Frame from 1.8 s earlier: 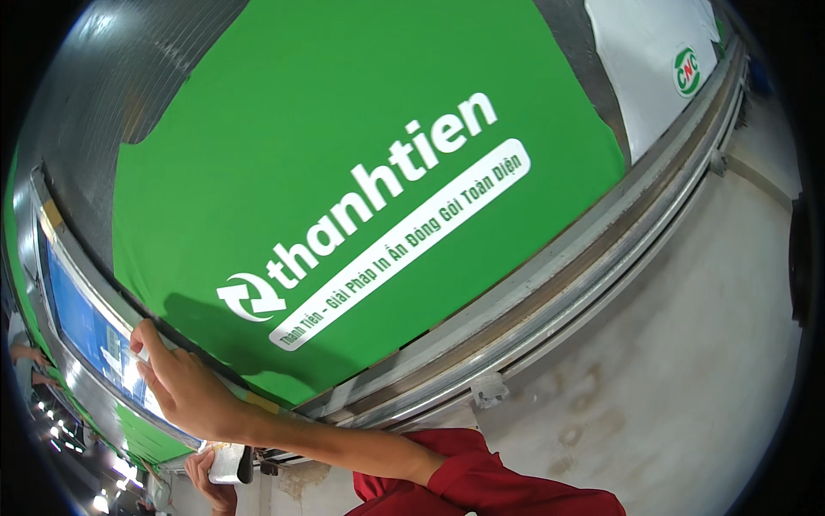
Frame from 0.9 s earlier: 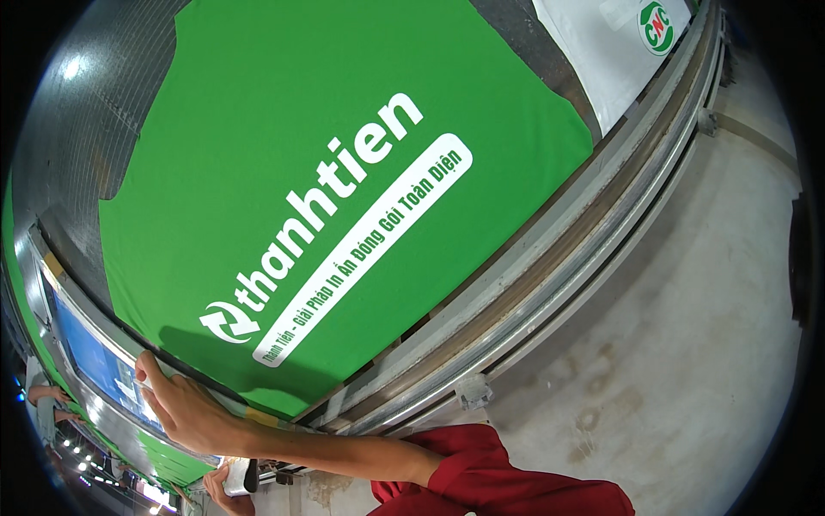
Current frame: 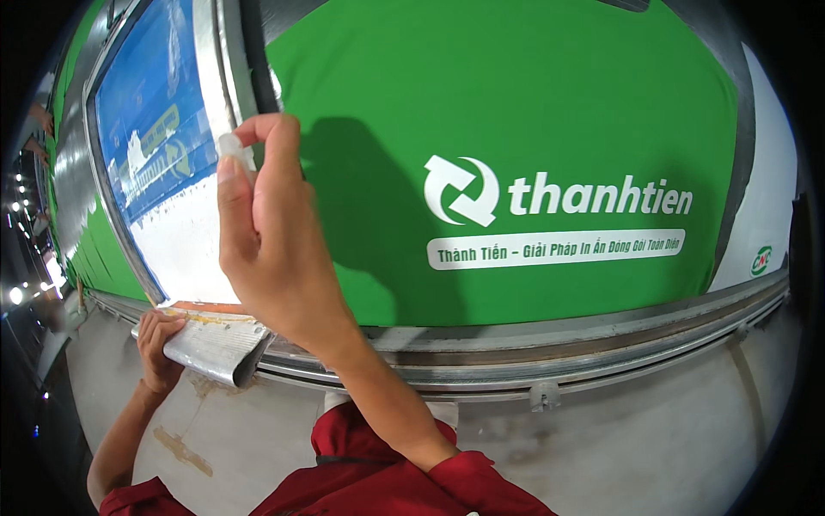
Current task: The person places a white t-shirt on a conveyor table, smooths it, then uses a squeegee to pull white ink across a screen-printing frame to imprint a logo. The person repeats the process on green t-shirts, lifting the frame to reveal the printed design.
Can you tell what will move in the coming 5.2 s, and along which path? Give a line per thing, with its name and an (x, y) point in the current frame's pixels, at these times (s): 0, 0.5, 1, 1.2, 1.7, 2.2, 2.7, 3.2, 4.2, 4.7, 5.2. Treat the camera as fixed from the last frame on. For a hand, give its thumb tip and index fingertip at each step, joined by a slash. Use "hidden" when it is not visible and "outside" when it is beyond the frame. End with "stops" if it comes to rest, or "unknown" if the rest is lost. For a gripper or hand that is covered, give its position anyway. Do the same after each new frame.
aluminum screen-printing frame with blue mesh: (174, 168) (186, 174) (195, 153) stops
metal-handled squeegee: (204, 342) (213, 324) (211, 300) (214, 285) (203, 283) (165, 196) (224, 312) (194, 297) (228, 308) (208, 280) (181, 195)
left hand: (188, 339)/(178, 326) (182, 331)/(178, 318) (189, 313)/(171, 291) (184, 293)/(173, 273) (171, 286)/(168, 270) (139, 220)/(141, 206) (190, 311)/(185, 302) (168, 295)/(166, 278) (193, 309)/(191, 299) (224, 280)/(223, 252) (176, 225)/(182, 178)
right hand: (226, 159)/(243, 144) (232, 150)/(256, 130) (264, 313)/(254, 277) (274, 287)/(276, 274) (270, 294)/(258, 277) (221, 170)/(218, 153) (293, 324)/(273, 307) (252, 313)/(236, 294) (303, 324)/(285, 304) (189, 298)/(205, 275) (109, 178)/(149, 110)

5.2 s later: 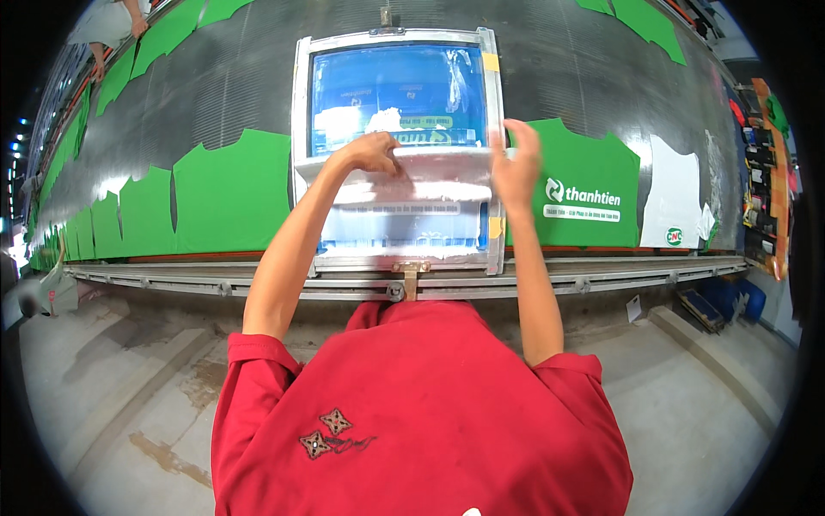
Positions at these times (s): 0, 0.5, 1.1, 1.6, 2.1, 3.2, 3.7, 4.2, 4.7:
metal-handled squeegee: (402, 163) (398, 214) (396, 251) (404, 242) (395, 248) (395, 232) (396, 243) (394, 153) (396, 236)
left hand: (396, 178)/(396, 154) (380, 223)/(397, 200) (392, 256)/(404, 243) (404, 246)/(413, 238) (335, 262)/(340, 241) (327, 244)/(337, 223) (321, 252)/(333, 235) (327, 163)/(334, 152) (328, 248)/(338, 231)
right hand: (489, 131)/(503, 124) (528, 125)/(524, 140) (512, 143)/(511, 153) (511, 139)/(518, 145) (459, 258)/(454, 242) (466, 236)/(459, 230) (472, 249)/(463, 233) (469, 162)/(459, 150) (464, 238)/(457, 229)

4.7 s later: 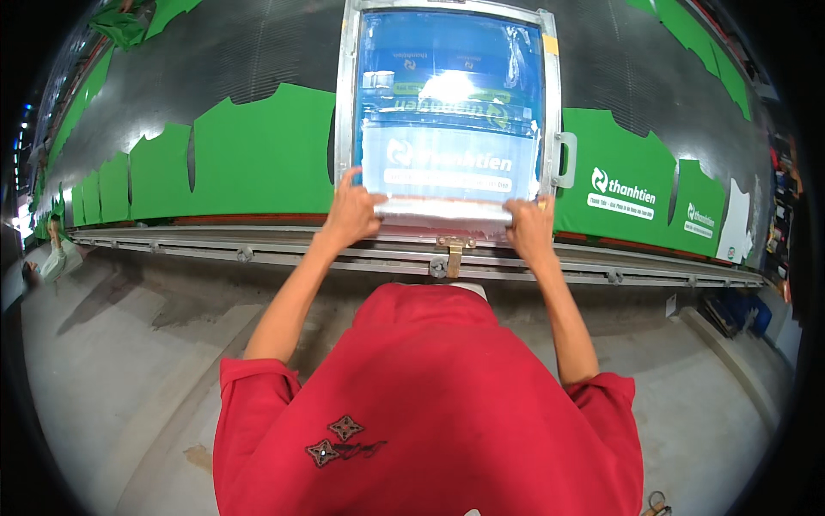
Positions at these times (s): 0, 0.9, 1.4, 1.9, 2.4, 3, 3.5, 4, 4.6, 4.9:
aluminum screen-printing frame with blue mesh: (450, 116) (450, 116) (447, 113) (460, 118) (429, 116) (426, 120) (433, 120) stops
metal-handled squeegee: (445, 212) (445, 183) (453, 124) (450, 238) (438, 214) (439, 212) (432, 212) (434, 123) (431, 195) (430, 234)
left hand: (373, 219)/(385, 202) (443, 200)/(437, 190) (435, 131)/(448, 121) (430, 255)/(451, 232) (421, 225)/(438, 208) (419, 218)/(436, 204) (371, 216)/(377, 201) (381, 120)/(380, 116) (369, 201)/(378, 187) (364, 239)/(374, 224)
right hand: (514, 220)/(508, 210) (458, 181)/(461, 171) (572, 126)/(561, 143) (598, 122)/(593, 137) (548, 130)/(543, 137) (542, 127)/(540, 135) (485, 220)/(490, 211) (500, 136)/(496, 125) (499, 199)/(494, 194) (497, 243)/(492, 234)

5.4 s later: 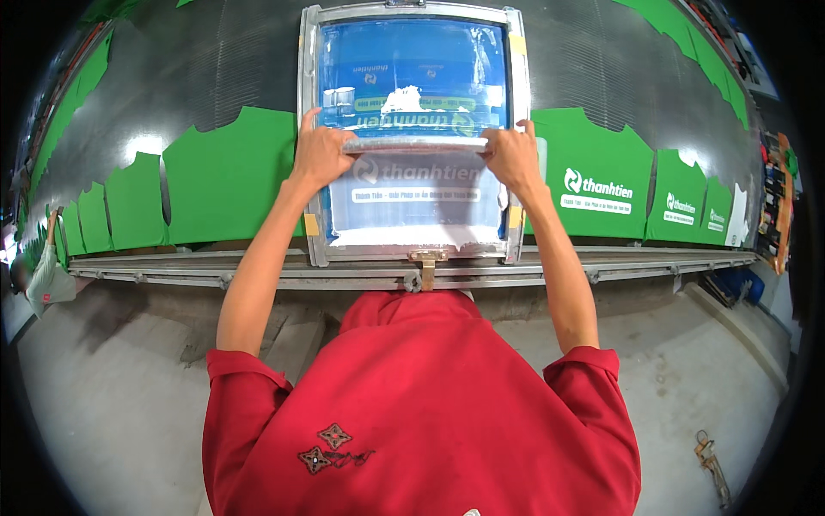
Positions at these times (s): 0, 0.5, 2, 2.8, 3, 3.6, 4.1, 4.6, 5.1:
aluminum screen-printing frame with blue mesh: (414, 132) (414, 132) (414, 132) (415, 124) (402, 128) (404, 130) (408, 126) (408, 111) (401, 108)
metal-handled squeegee: (416, 144) (416, 151) (417, 127) (419, 241) (412, 238) (410, 238) (406, 229) (388, 236) (370, 239)
left hand: (354, 151)/(358, 143) (358, 155)/(358, 147) (408, 140)/(412, 126) (400, 253)/(417, 235) (394, 249)/(410, 232) (400, 245)/(415, 229) (377, 237)/(399, 219) (375, 238)/(382, 222) (367, 238)/(367, 224)
right hand: (487, 150)/(487, 146) (489, 153)/(483, 146) (544, 133)/(547, 138) (544, 131)/(541, 142) (529, 133)/(525, 143) (532, 133)/(529, 141) (512, 139)/(509, 142) (504, 143)/(504, 137) (497, 149)/(496, 136)

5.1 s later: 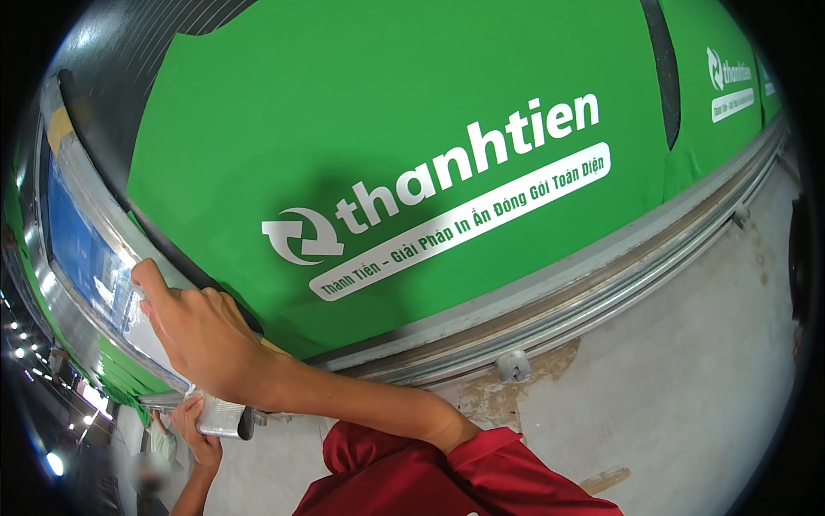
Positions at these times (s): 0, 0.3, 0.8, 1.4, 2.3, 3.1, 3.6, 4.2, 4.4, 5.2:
aluminum screen-printing frame with blue mesh: (116, 290) (108, 288) (91, 285) (96, 259) (145, 274) (145, 285) stops
metal-handled squeegee: (213, 415) (211, 418) (208, 421) (201, 407) (232, 379) (224, 350) (160, 320) (163, 309) (219, 351) (150, 302)
left hand: (209, 419)/(200, 405) (209, 420)/(198, 405) (209, 424)/(193, 407) (208, 423)/(193, 405) (216, 396)/(207, 388) (210, 360)/(196, 356) (158, 339)/(150, 332) (161, 328)/(151, 320) (206, 361)/(195, 353) (148, 320)/(141, 311)
right hand: (159, 314)/(150, 276) (172, 327)/(153, 276) (175, 338)/(145, 276) (174, 329)/(147, 270) (167, 280)/(158, 247) (267, 338)/(261, 332) (183, 298)/(180, 294) (180, 283)/(174, 278) (258, 342)/(248, 339) (169, 285)/(163, 280)

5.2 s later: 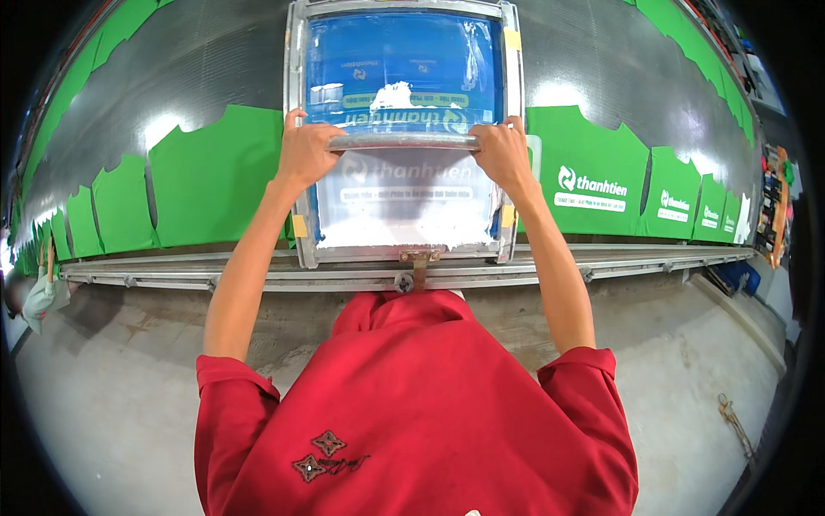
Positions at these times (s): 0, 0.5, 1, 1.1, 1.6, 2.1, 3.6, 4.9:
metal-handled squeegee: (405, 142) (404, 174) (407, 215) (406, 209) (408, 195) (404, 143) (398, 228) (396, 237)
left hand: (339, 153)/(342, 141) (336, 187)/(344, 169) (354, 223)/(350, 209) (388, 219)/(385, 198) (401, 209)/(393, 183) (387, 152)/(403, 138) (380, 236)/(387, 211) (330, 246)/(339, 228)
right hand: (481, 149)/(474, 143) (477, 174)/(470, 168) (458, 219)/(464, 204) (439, 215)/(446, 197) (421, 178)/(426, 171) (530, 127)/(527, 137) (503, 139)/(523, 122) (465, 234)/(457, 226)

